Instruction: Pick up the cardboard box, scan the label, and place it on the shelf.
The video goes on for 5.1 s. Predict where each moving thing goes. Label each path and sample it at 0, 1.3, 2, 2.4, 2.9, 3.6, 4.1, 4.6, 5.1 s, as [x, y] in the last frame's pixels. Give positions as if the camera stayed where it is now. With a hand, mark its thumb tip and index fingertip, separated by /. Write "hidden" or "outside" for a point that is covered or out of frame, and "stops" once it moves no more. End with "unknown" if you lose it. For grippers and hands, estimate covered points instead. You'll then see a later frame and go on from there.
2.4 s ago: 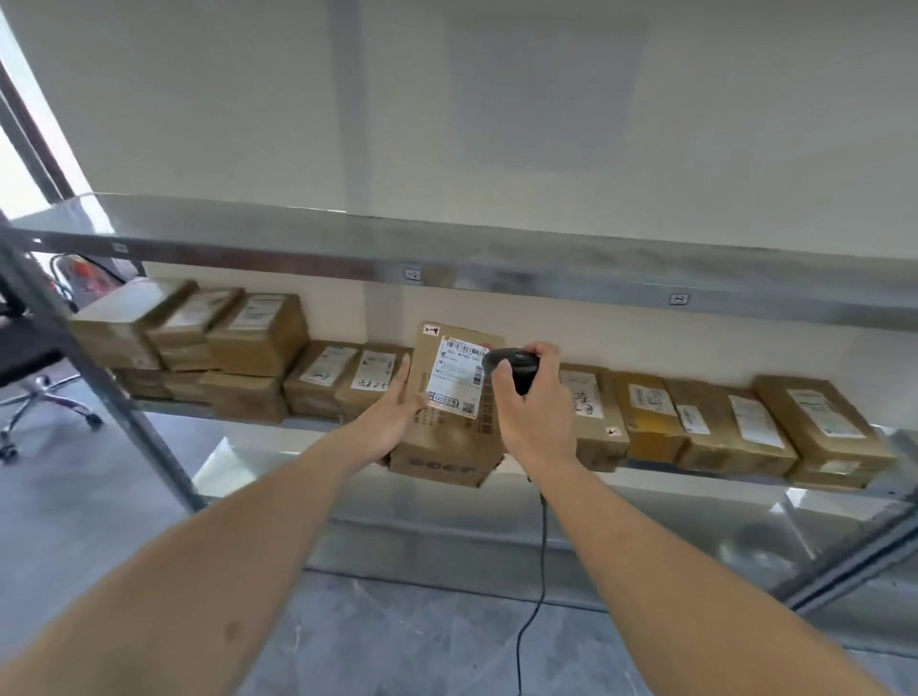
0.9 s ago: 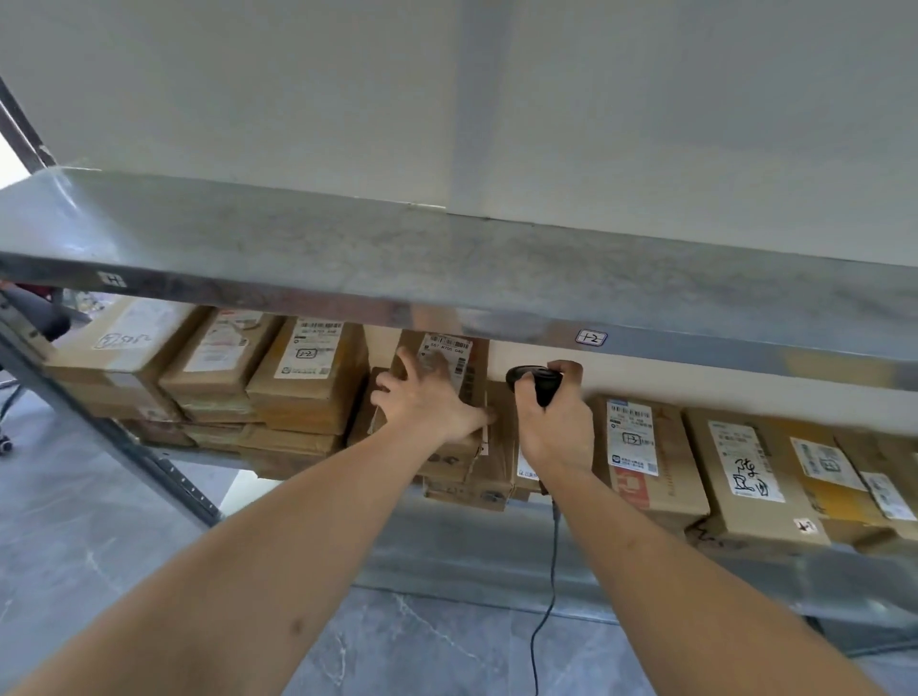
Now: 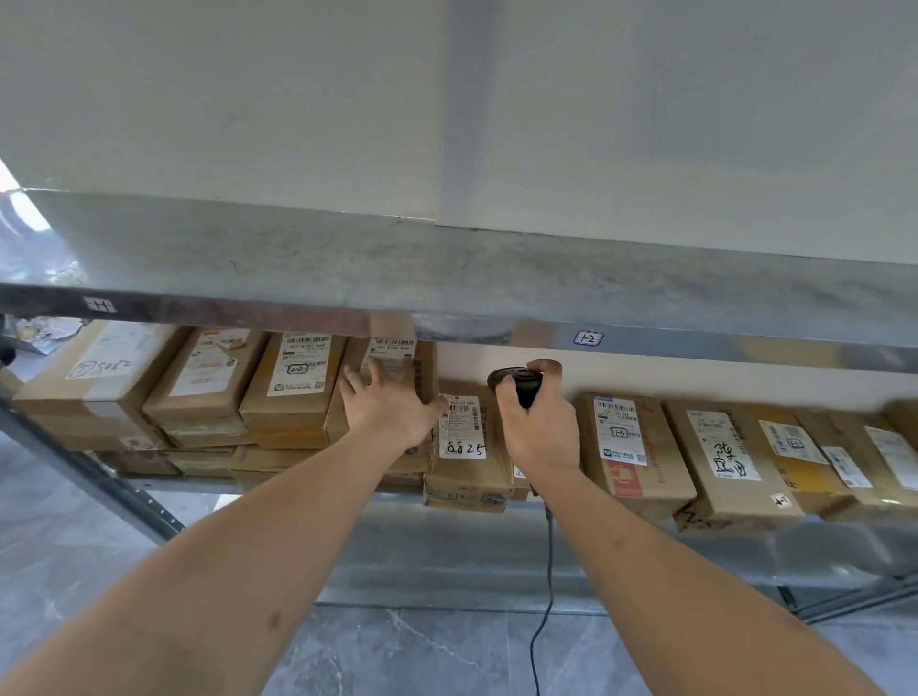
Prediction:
black corded barcode scanner: [516, 385] outside hidden hidden hidden hidden hidden hidden hidden
left hand: [447, 394]/[405, 357] [876, 663]/[827, 585] unknown
right hand: [509, 376]/[531, 369] outside unknown

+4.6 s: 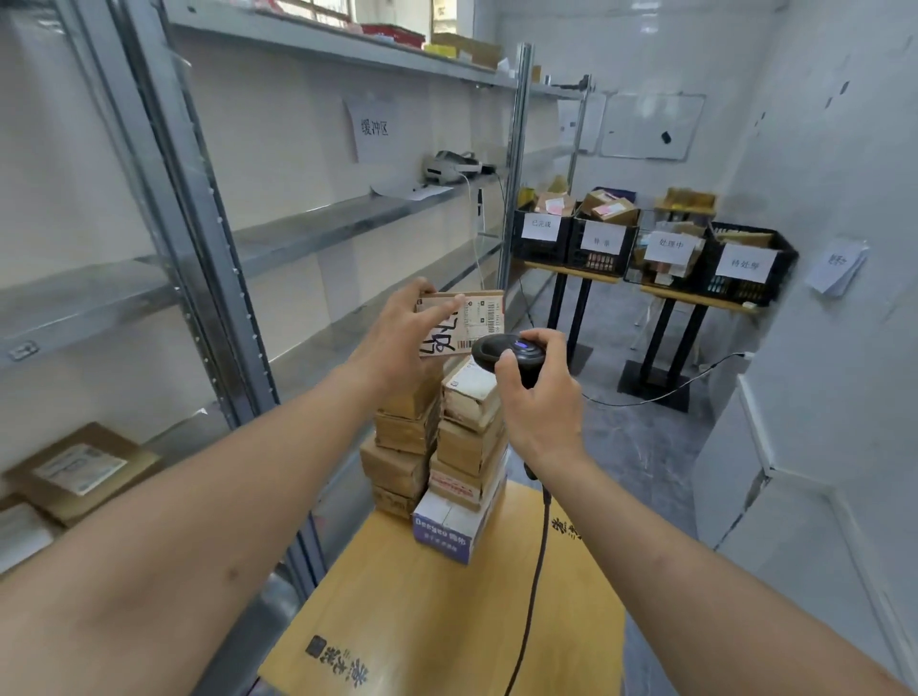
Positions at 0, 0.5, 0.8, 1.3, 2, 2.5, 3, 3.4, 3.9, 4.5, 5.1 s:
black corded barcode scanner: [509, 356] [332, 366] [73, 464] outside hidden hidden hidden hidden hidden hidden outside
small cardboard box with bold handwriting on its label: [462, 321] [261, 328] [17, 448] outside hidden hidden hidden hidden hidden hidden hidden
left hand: [445, 364]/[457, 296] [280, 369]/[226, 314] [15, 500]/outside outside unknown
right hand: [507, 352]/[521, 336] [321, 358]/[344, 341] [50, 458]/[95, 432] outside unknown

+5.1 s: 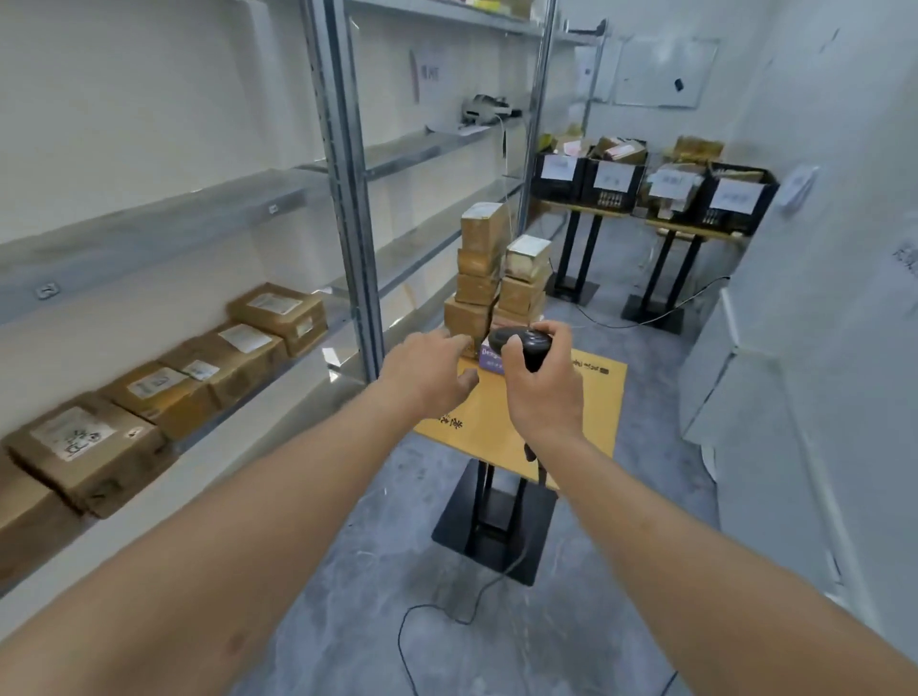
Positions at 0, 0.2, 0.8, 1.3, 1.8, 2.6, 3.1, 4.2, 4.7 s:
black corded barcode scanner: [521, 344] [569, 308] [575, 242] [573, 237] [578, 237] [606, 237] [567, 248] [168, 362] outside
small pale taped cardboard box: [528, 257] [528, 257] [528, 257] [534, 252] [532, 256] [560, 248] [515, 262] [102, 410] outside
left hand: [478, 368]/[467, 336] [518, 331]/[509, 314] [545, 266]/[540, 258] [549, 253]/[539, 240] [540, 260]/[529, 242] [554, 260]/[563, 220] [535, 272]/[512, 241] [145, 409]/[83, 397] outside
right hand: [516, 336]/[532, 329] [567, 301]/[579, 298] [572, 237]/[583, 237] [571, 231]/[579, 232] [577, 233]/[582, 233] [607, 236]/[610, 231] [564, 242]/[571, 239] [159, 365]/[167, 341] outside

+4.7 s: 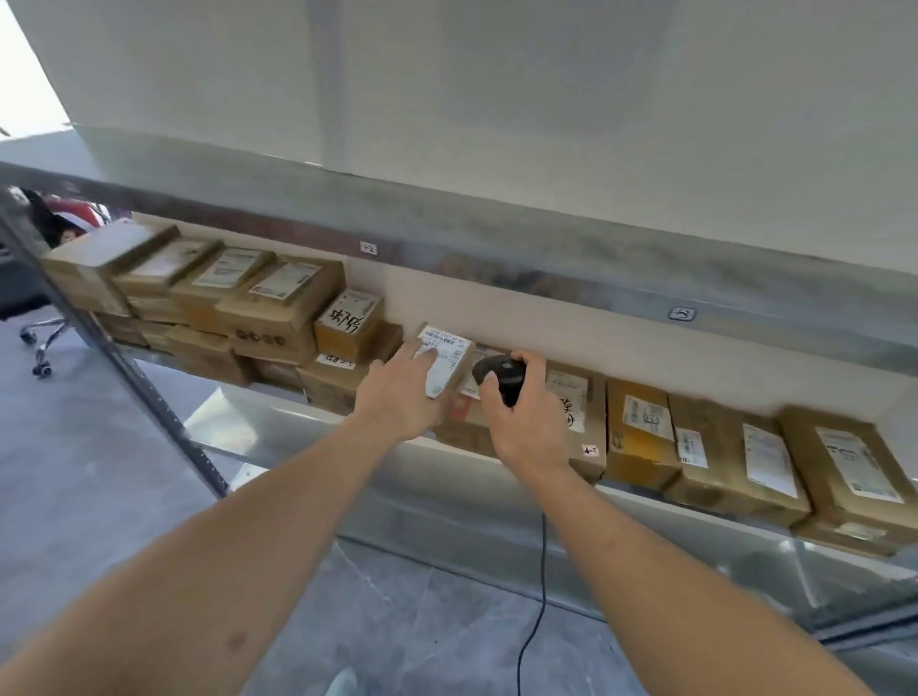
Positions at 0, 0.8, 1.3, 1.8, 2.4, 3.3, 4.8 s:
black corded barcode scanner: [501, 376] [410, 302] [426, 297] [423, 292] [429, 312] outside hidden
small pale taped cardboard box: [440, 362] [375, 298] [379, 298] [349, 290] [343, 292] [343, 292] hidden
left hand: [457, 391]/[433, 351] [384, 297]/[377, 277] [380, 292]/[371, 285] [369, 300]/[347, 270] [384, 324]/[382, 298] outside/[649, 625] unknown
right hand: [490, 373]/[513, 357] [400, 298]/[423, 296] [419, 293]/[433, 297] [415, 287]/[427, 295] [420, 304]/[445, 299] outside unknown

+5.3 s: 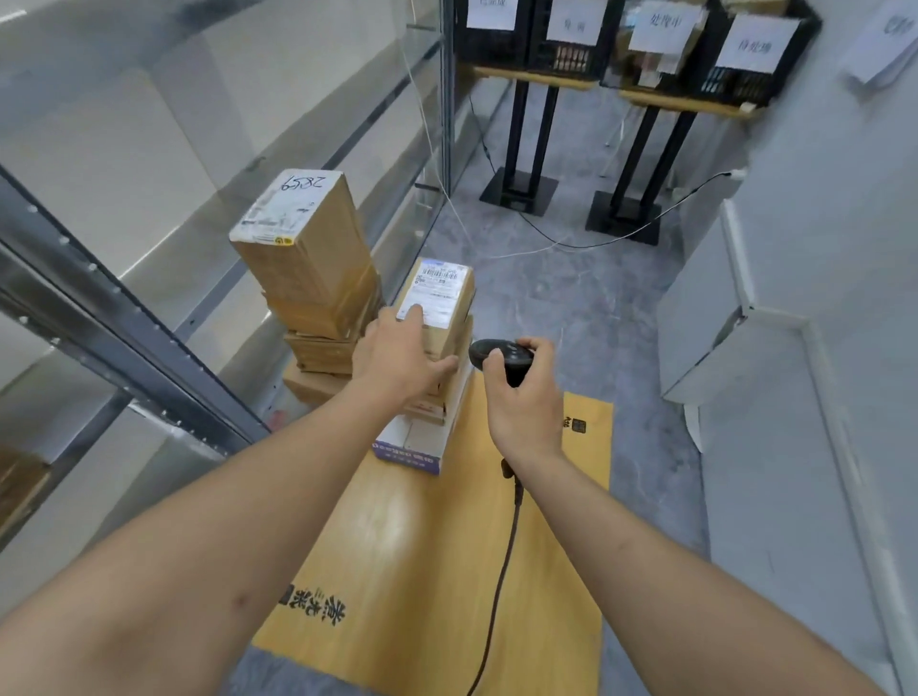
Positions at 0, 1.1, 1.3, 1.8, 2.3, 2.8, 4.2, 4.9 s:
black corded barcode scanner: [502, 359] [514, 366] [516, 368] [518, 378] [461, 555] outside hidden hidden
oblong cardboard box with blue-marked white label: [435, 307] [438, 346] [439, 348] [459, 369] [392, 456] [85, 592] hidden hidden
left hand: [458, 356]/[415, 316] [434, 372]/[416, 325] [431, 377]/[405, 326] [443, 432]/[434, 357] [350, 571]/[326, 468] outside unknown
right hand: [500, 350]/[515, 346] [512, 354]/[527, 349] [514, 358]/[529, 352] [517, 368]/[535, 362] [457, 546]/[490, 524] outside unknown

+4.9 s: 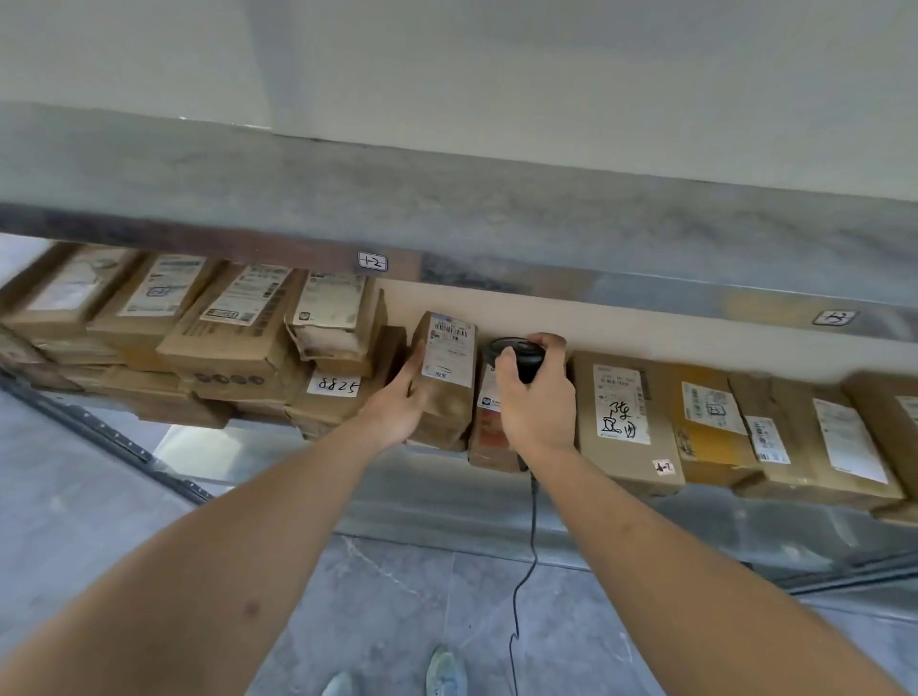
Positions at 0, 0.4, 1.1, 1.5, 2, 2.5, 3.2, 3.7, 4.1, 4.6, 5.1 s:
black corded barcode scanner: [516, 357] [523, 357] [569, 415] outside hidden hidden hidden hidden outside outside outside
oblong cardboard box with blue-marked white label: [443, 373] [444, 365] [439, 354] [439, 354] [439, 354] hidden hidden hidden hidden hidden hidden
left hand: [431, 374]/[423, 338] [462, 397]/[463, 360] [488, 413]/[488, 381] [620, 547]/[640, 491] outside unknown
right hand: [510, 349]/[529, 343] [521, 351]/[543, 345] [560, 399]/[595, 399] [799, 682]/outside unknown

